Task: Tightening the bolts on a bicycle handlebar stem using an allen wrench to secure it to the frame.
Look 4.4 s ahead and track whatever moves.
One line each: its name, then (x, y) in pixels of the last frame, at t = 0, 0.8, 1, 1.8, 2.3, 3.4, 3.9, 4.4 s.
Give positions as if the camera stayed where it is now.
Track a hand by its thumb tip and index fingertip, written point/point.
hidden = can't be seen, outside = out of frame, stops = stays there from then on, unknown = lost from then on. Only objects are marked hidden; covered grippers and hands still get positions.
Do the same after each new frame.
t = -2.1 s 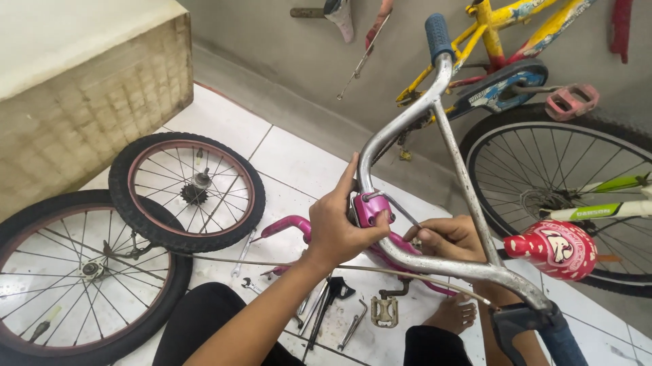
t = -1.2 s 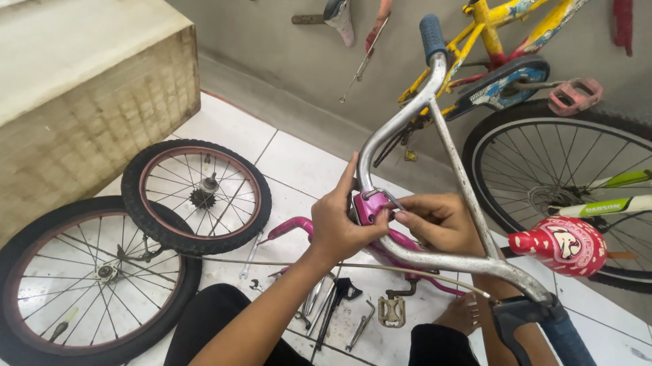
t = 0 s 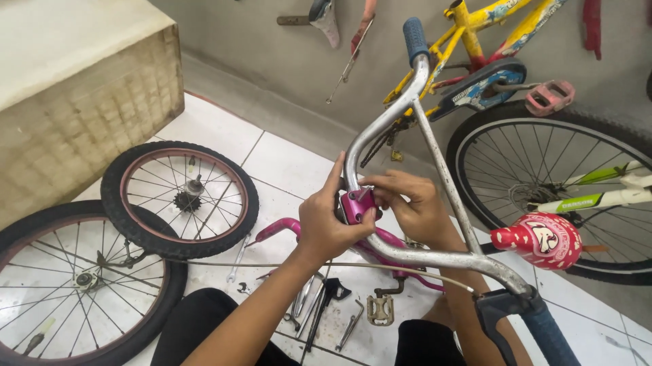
silver allen wrench: (369, 188) (361, 192) (361, 191) (376, 185) (384, 192) (380, 195) (374, 193) (380, 188)
left hand: (374, 218)/(342, 153) (374, 217)/(344, 153) (374, 216)/(344, 152) (371, 208)/(344, 153) (367, 206)/(347, 150) (357, 143)/(336, 126) (366, 138)/(368, 156) (345, 143)/(362, 141)
right hand: (377, 189)/(363, 183) (371, 188)/(362, 191) (366, 188)/(357, 189) (383, 187)/(391, 202) (400, 193)/(395, 219) (390, 207)/(381, 201) (378, 205)/(380, 192) (383, 201)/(373, 186)

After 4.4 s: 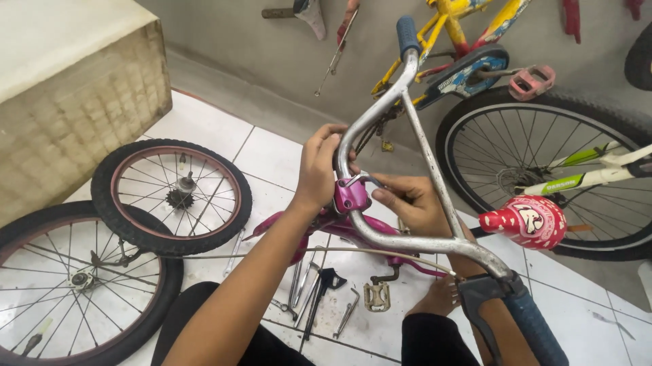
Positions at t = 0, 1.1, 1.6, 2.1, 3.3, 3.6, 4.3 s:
silver allen wrench: (371, 180) (354, 173) (351, 171) (353, 173) (352, 169) (354, 172) (371, 169)
left hand: (334, 136)/(352, 133) (332, 143)/(346, 132) (336, 146)/(346, 132) (333, 146)/(346, 133) (352, 155)/(344, 131) (352, 153)/(344, 132) (362, 162)/(345, 124)
right hand: (374, 193)/(364, 178) (371, 163)/(353, 169) (372, 161)/(350, 167) (374, 160)/(353, 166) (367, 151)/(343, 154) (375, 159)/(351, 165) (376, 187)/(378, 169)

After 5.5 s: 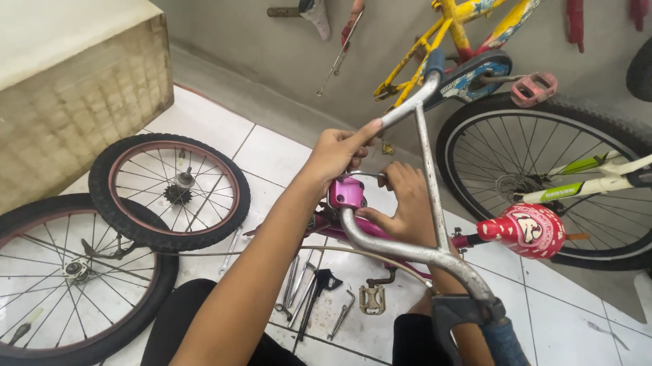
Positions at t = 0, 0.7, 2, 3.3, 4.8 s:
silver allen wrench: (367, 175) (371, 183) (359, 179) (353, 171) (361, 149)
left hand: (380, 125)/(372, 147) (352, 112)/(357, 137) (328, 120)/(346, 141) (351, 135)/(354, 132) (370, 166)/(349, 131)
right hand: (354, 216)/(377, 187) (363, 202)/(389, 200) (375, 183)/(371, 182) (367, 157)/(353, 169) (370, 219)/(364, 142)

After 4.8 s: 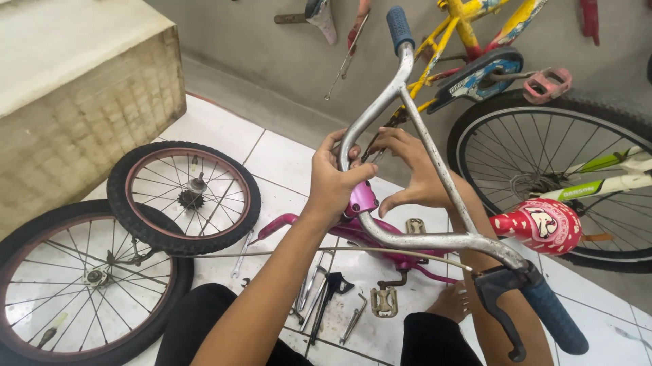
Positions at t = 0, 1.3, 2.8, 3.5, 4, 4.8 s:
silver allen wrench: (368, 154) (377, 180) (368, 186) (373, 179) (360, 175) (357, 170)
left hand: (377, 170)/(356, 136) (366, 140)/(352, 134) (350, 145)/(349, 136) stops
right hand: (379, 223)/(371, 147) (370, 217)/(391, 181) (373, 191)/(369, 187) (384, 174)/(378, 173) (376, 164)/(361, 173) (374, 163)/(357, 173)

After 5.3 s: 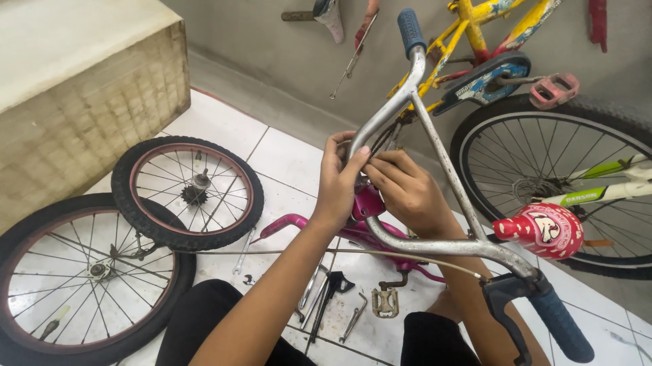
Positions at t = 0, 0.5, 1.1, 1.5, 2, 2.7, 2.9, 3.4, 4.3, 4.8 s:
silver allen wrench: (364, 177) (374, 159) (372, 156) (374, 153) (385, 158) (381, 169) (381, 169) (379, 170) (382, 179) (383, 185)
left hand: (368, 150)/(360, 135) (385, 171)/(354, 131) (375, 174)/(359, 140) (375, 173)/(357, 140) (374, 174)/(362, 145) (384, 152)/(365, 145) (378, 147)/(362, 142) (379, 138)/(379, 153) (358, 109)/(372, 148) (337, 113)/(366, 146)
right hand: (379, 169)/(360, 169) (380, 175)/(369, 149) (377, 234)/(374, 142) (381, 222)/(382, 142) (375, 228)/(381, 153) (373, 226)/(390, 165) (375, 226)/(392, 167) (365, 222)/(384, 174) (378, 212)/(389, 188) (381, 211)/(390, 192)

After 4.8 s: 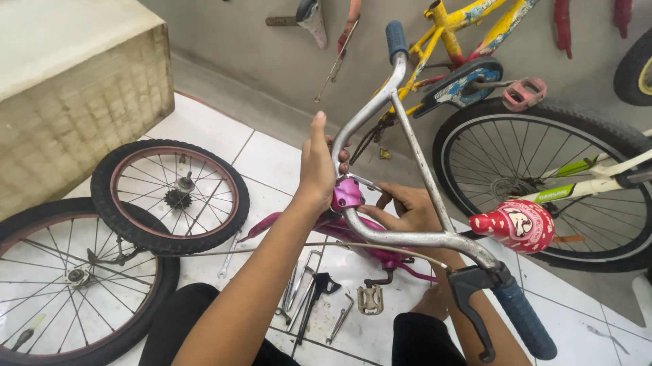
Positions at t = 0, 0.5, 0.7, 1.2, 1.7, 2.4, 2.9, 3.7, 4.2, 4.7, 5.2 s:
silver allen wrench: (366, 183) (361, 177) (360, 176) (361, 178) (383, 167) (371, 197) (371, 195) (371, 194) (366, 199) (350, 207) (367, 202)
pink bicycle frame with silver handlebar: (347, 194) (348, 193) (350, 192) (349, 193) (349, 194) (347, 192) (347, 192) (351, 194) (347, 197) (334, 199) (346, 203)
left hand: (319, 113)/(348, 145) (332, 141)/(341, 141) (328, 148)/(341, 145) (323, 149)/(341, 144) (330, 153)/(340, 145) (333, 153)/(339, 142) (332, 154)/(338, 142) (349, 164)/(339, 142) (337, 177)/(338, 152) (323, 182)/(326, 156) (358, 217)/(345, 180)
right hand: (364, 208)/(373, 190) (366, 187)/(365, 181) (374, 181)/(364, 176) (376, 186)/(368, 184) (401, 176)/(392, 168) (385, 180)/(367, 182) (386, 176)/(372, 180) (378, 173)/(367, 177) (369, 189)/(366, 184) (357, 208)/(362, 211) (372, 202)/(372, 206)

